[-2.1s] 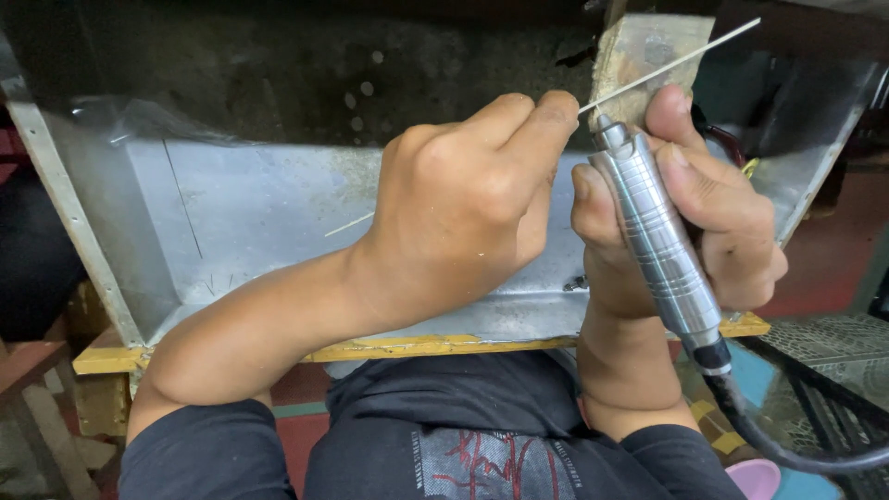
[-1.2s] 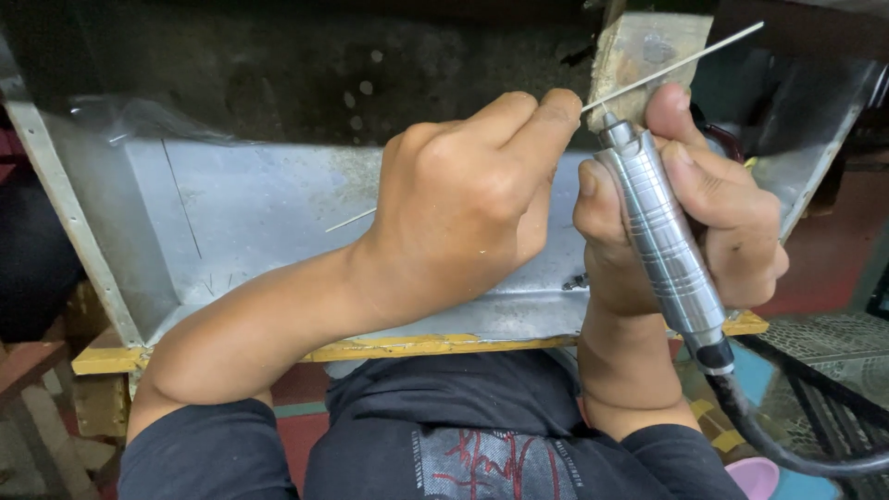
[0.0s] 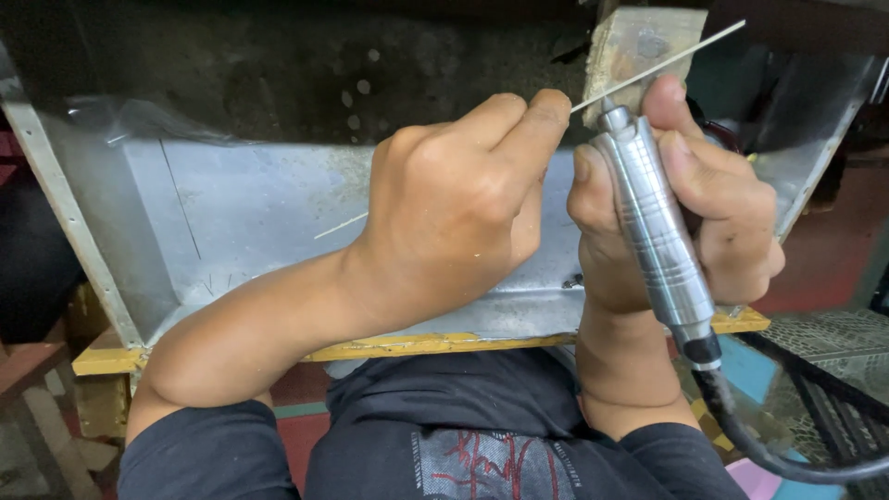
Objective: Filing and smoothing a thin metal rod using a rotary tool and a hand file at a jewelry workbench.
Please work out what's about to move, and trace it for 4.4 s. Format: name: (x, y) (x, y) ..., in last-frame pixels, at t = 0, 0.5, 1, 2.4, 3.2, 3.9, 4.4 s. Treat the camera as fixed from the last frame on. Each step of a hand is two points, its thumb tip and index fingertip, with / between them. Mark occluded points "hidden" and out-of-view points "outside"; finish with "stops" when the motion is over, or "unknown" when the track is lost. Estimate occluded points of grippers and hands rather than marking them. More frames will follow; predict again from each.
left hand: (505, 153)/(549, 118) (557, 120)/(581, 114) (556, 120)/(543, 137) (534, 135)/(529, 166) (532, 145)/(565, 108) (525, 143)/(566, 109) (520, 146)/(559, 109)
right hand: (578, 152)/(670, 163) (595, 179)/(677, 177) (588, 180)/(671, 177) (581, 174)/(665, 180) (580, 162)/(671, 184) (590, 171)/(674, 184) (590, 172)/(678, 183)

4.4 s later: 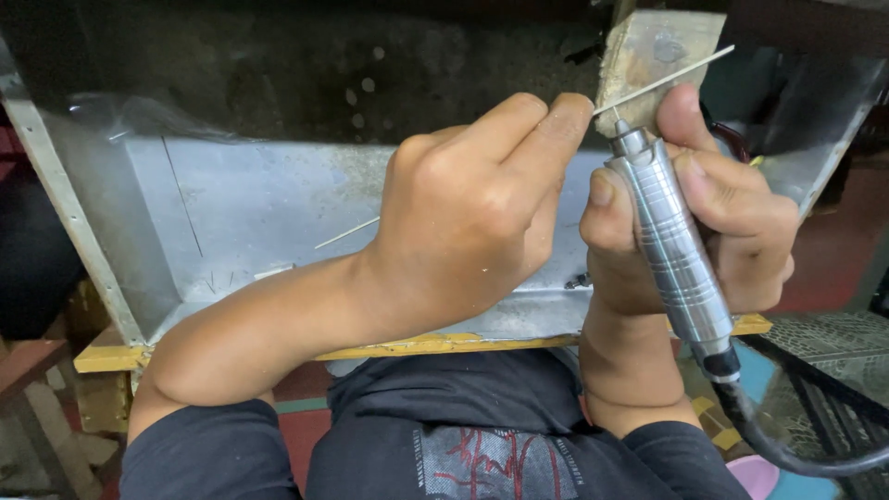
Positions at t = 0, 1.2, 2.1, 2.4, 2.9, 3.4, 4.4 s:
left hand: (532, 149)/(575, 112) (574, 124)/(596, 109) (540, 136)/(555, 138) (537, 139)/(560, 128) (565, 128)/(546, 157) (534, 146)/(564, 131) (538, 141)/(571, 108)
right hand: (604, 177)/(694, 190) (621, 192)/(699, 186) (598, 188)/(691, 187) (599, 185)/(692, 183) (605, 189)/(689, 184) (599, 189)/(688, 182) (587, 172)/(682, 186)

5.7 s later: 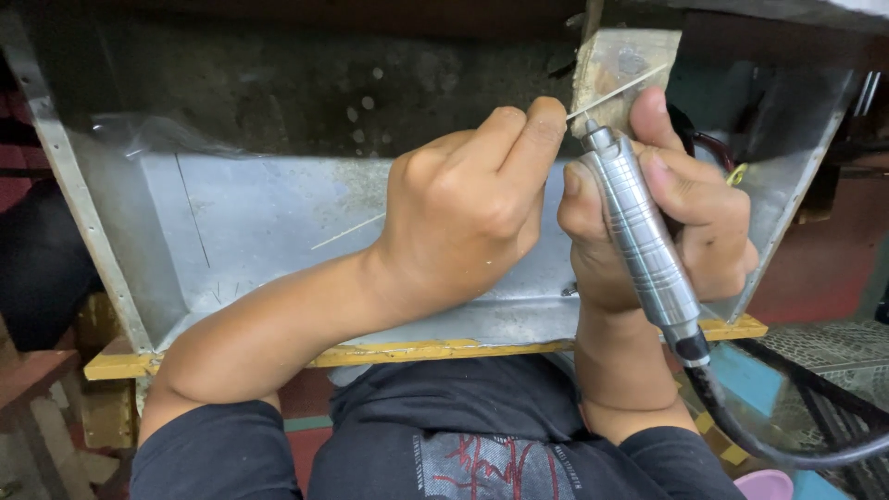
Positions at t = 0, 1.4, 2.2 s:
left hand: (518, 153)/(548, 113) (500, 160)/(541, 123) (501, 161)/(538, 127)

